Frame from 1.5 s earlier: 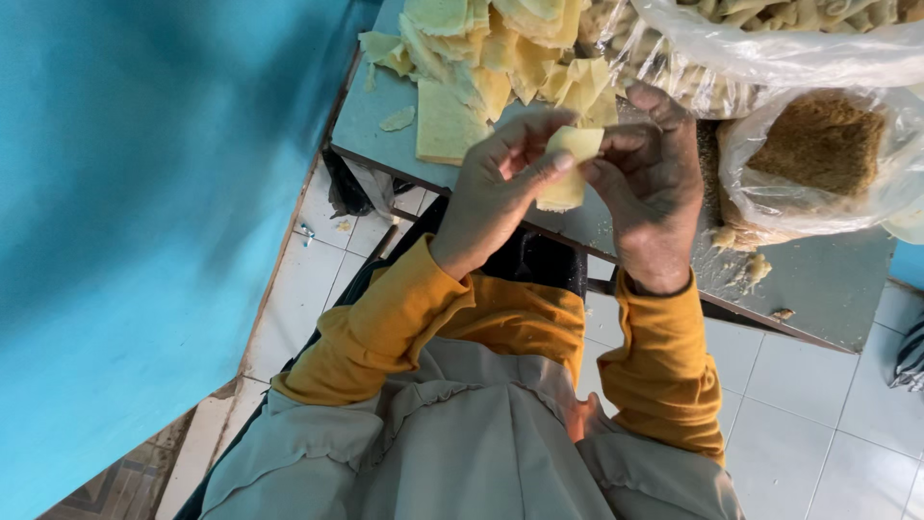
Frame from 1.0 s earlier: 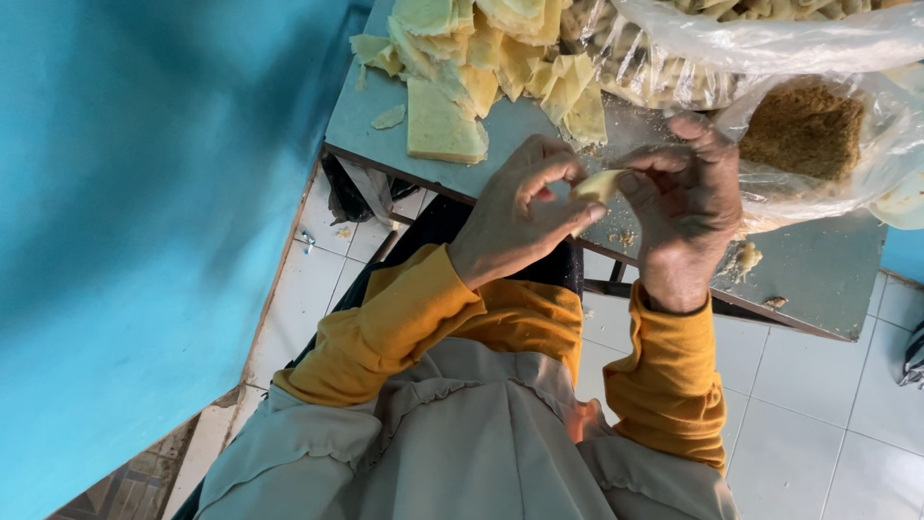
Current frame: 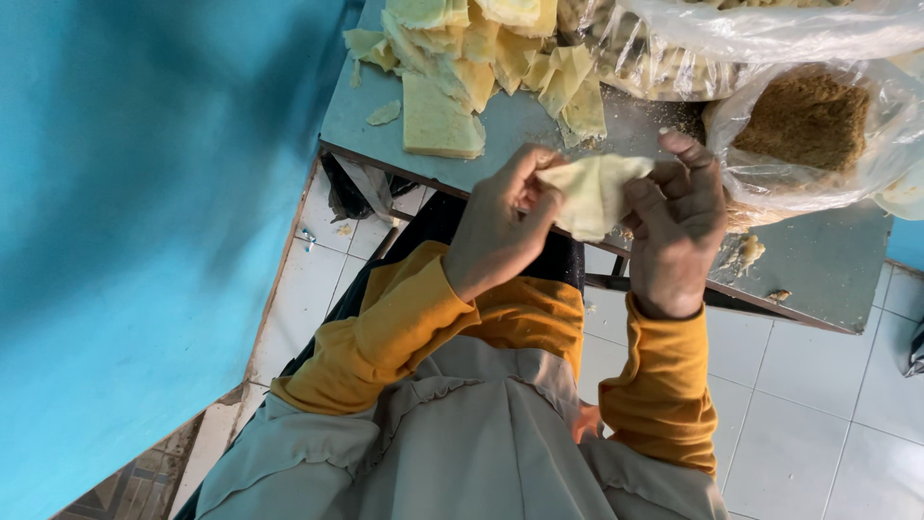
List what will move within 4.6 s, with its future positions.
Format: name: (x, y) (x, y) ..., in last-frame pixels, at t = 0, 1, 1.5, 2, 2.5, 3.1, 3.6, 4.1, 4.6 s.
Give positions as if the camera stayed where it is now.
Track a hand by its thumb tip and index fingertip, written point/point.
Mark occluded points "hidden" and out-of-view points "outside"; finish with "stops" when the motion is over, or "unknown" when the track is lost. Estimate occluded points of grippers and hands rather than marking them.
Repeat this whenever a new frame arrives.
thin yellow pastry wrapper: (609, 188) (588, 185) (576, 197) (578, 199) (580, 205) (577, 200) (577, 201) (567, 197) (579, 197)
thin yellow pastry wrapper: (575, 199) (507, 92) stops
left hand: (555, 188)/(564, 166) (553, 197)/(552, 142) (540, 235)/(541, 215) (542, 237)/(546, 216) (545, 236)/(557, 218) (546, 217)/(543, 190) (545, 214)/(538, 193) (541, 207)/(530, 193) (544, 199)/(536, 194)
right hand: (638, 184)/(665, 142) (620, 184)/(650, 131) (768, 286)/(737, 247) (747, 305)/(707, 272) (588, 223)/(584, 166) (797, 150)/(778, 138) (766, 140)/(815, 118) (573, 201)/(587, 184) (622, 211)/(628, 195)

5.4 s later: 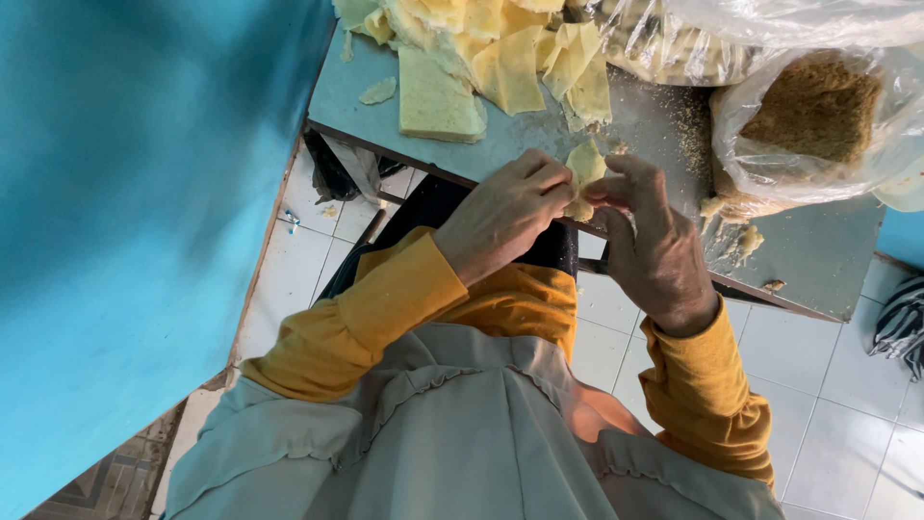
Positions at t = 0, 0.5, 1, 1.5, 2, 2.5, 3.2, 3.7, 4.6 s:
thin yellow pastry wrapper: (583, 179) (585, 163) (585, 162) (585, 154) (587, 148) (584, 172) hidden hidden hidden
thin yellow pastry wrapper: (510, 69) (510, 69) (510, 69) (510, 69) (510, 69) (510, 69) (510, 69) (514, 81) (573, 181)
left hand: (553, 214)/(567, 200) (562, 187)/(570, 172) (564, 197)/(568, 183) (562, 186)/(565, 169) (566, 186)/(568, 166) (557, 211)/(552, 185) (454, 105)/(464, 66) (464, 112)/(479, 78) (533, 227)/(545, 199)
right hand: (610, 207)/(615, 159) (592, 200)/(603, 154) (596, 196)/(606, 154) (600, 187)/(612, 143) (604, 159)/(622, 110) (590, 191)/(608, 146) (740, 65)/(736, 37) (555, 105)/(546, 67) (721, 280)/(689, 237)

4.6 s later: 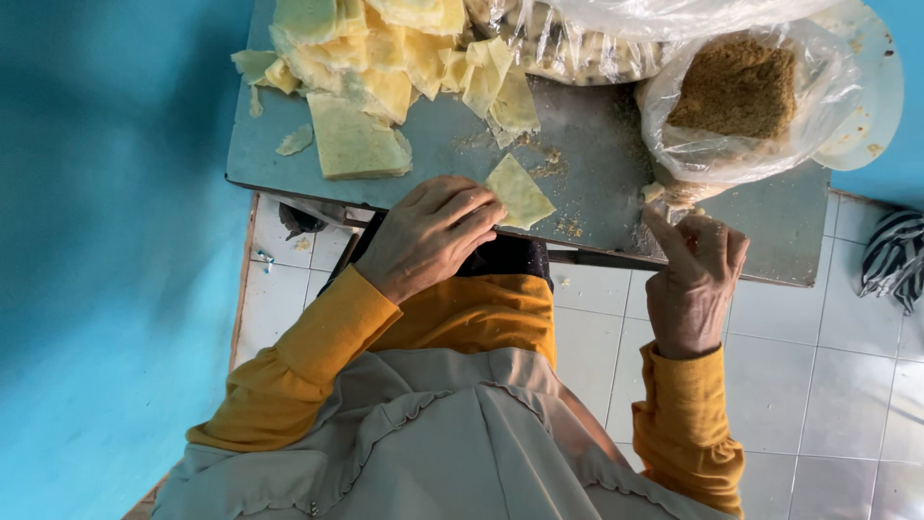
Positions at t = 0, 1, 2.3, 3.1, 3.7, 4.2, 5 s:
thin yellow pastry wrapper: (517, 192) (517, 190) (507, 180) (523, 190) (521, 185) (520, 160) (518, 168)
left hand: (491, 238)/(497, 210) (499, 236)/(504, 210) (488, 211)/(474, 201) (500, 199)/(502, 193) (506, 212)/(514, 200) (513, 204)/(520, 180) (504, 207)/(506, 185)
right hand: (689, 259)/(650, 222) (536, 237)/(520, 183) (509, 199)/(508, 191) (570, 198)/(559, 158) (529, 228)/(537, 163) (532, 179)/(525, 125) (541, 198)/(544, 162)

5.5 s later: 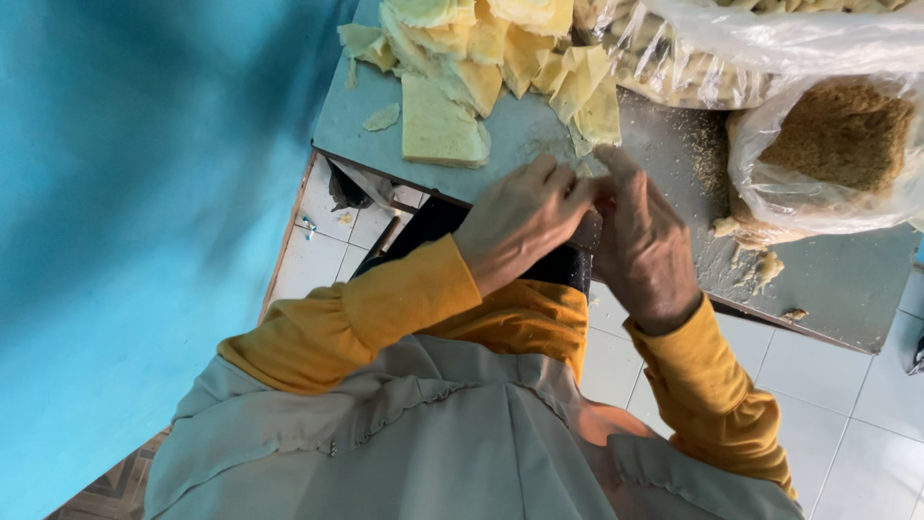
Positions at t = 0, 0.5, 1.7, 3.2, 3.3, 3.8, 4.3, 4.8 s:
stack of yellow pastry wrappers: (442, 124) (442, 124) (450, 127) (537, 205) (528, 210) (555, 198) (568, 187) (568, 189)
left hand: (570, 202)/(570, 190) (553, 207)/(540, 194) (470, 146)/(436, 99) (463, 185)/(527, 127) (470, 184)/(532, 122) (496, 192)/(554, 125) (530, 193)/(554, 184) (549, 209)/(560, 174)
right hand: (608, 185)/(611, 144) (594, 195)/(616, 142) (484, 162)/(472, 86) (548, 229)/(601, 167) (547, 231)/(596, 169) (575, 224)/(630, 165) (596, 225)/(699, 172) (557, 239)/(657, 159)

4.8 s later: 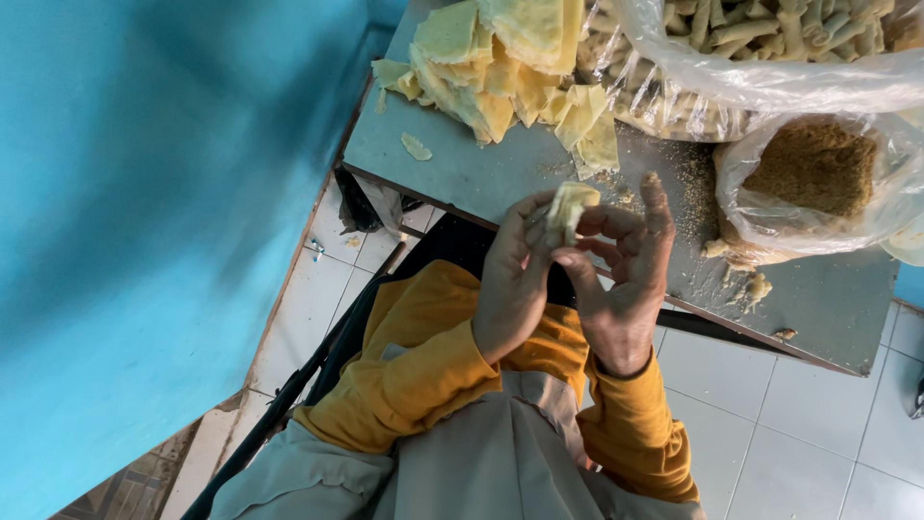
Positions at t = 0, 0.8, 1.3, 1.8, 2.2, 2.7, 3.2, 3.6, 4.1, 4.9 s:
stack of yellow pastry wrappers: (570, 209) (571, 221) (567, 235) (567, 230) (548, 238) (488, 158) stops
thin yellow pastry wrapper: hidden hidden hidden hidden (612, 241) (591, 225) (597, 238) (596, 240) (596, 239) (606, 237)
left hand: (552, 230)/(563, 198) (568, 249)/(548, 185) (581, 271)/(551, 194) (562, 247)/(558, 195) (529, 230)/(529, 197) (553, 242)/(564, 199) (555, 268)/(565, 248) (558, 268)/(567, 246) (558, 269)/(565, 246) (558, 257)/(574, 244)
right hand: (560, 258)/(652, 185) (584, 258)/(647, 209) (603, 249)/(638, 200) (565, 265)/(617, 212) (636, 247)/(656, 202) (599, 247)/(635, 198) (747, 313)/(717, 262) (756, 348)/(720, 288) (746, 351)/(720, 297) (691, 299)/(657, 236)

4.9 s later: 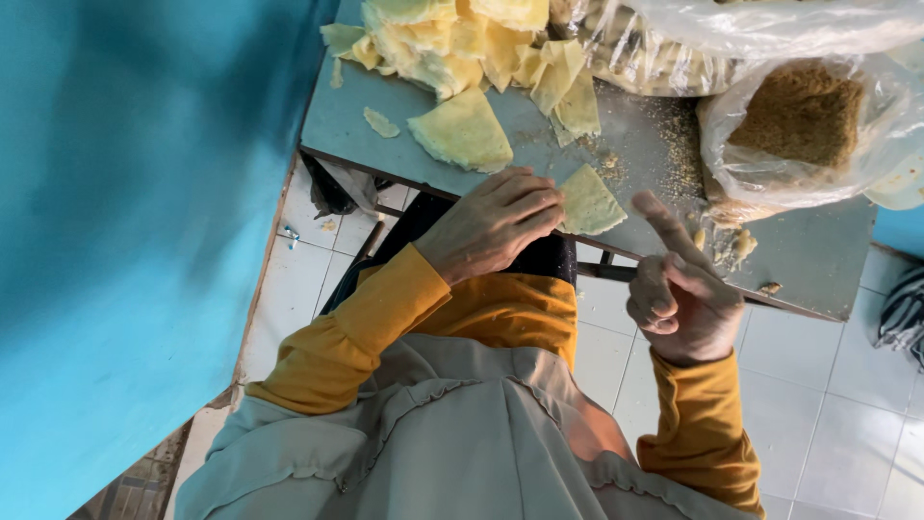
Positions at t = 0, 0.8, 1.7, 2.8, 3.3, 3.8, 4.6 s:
left hand: (541, 227)/(557, 213) (536, 230)/(558, 211) (539, 230)/(558, 213) (553, 216)/(537, 196) (548, 207)/(539, 202) (549, 205)/(556, 192) (557, 229)/(585, 201)
right hand: (677, 261)/(641, 198) (622, 211)/(603, 159) (617, 196)/(605, 155) (748, 119)/(795, 95) (618, 217)/(607, 201) (628, 206)/(639, 164) (622, 211)/(614, 164)

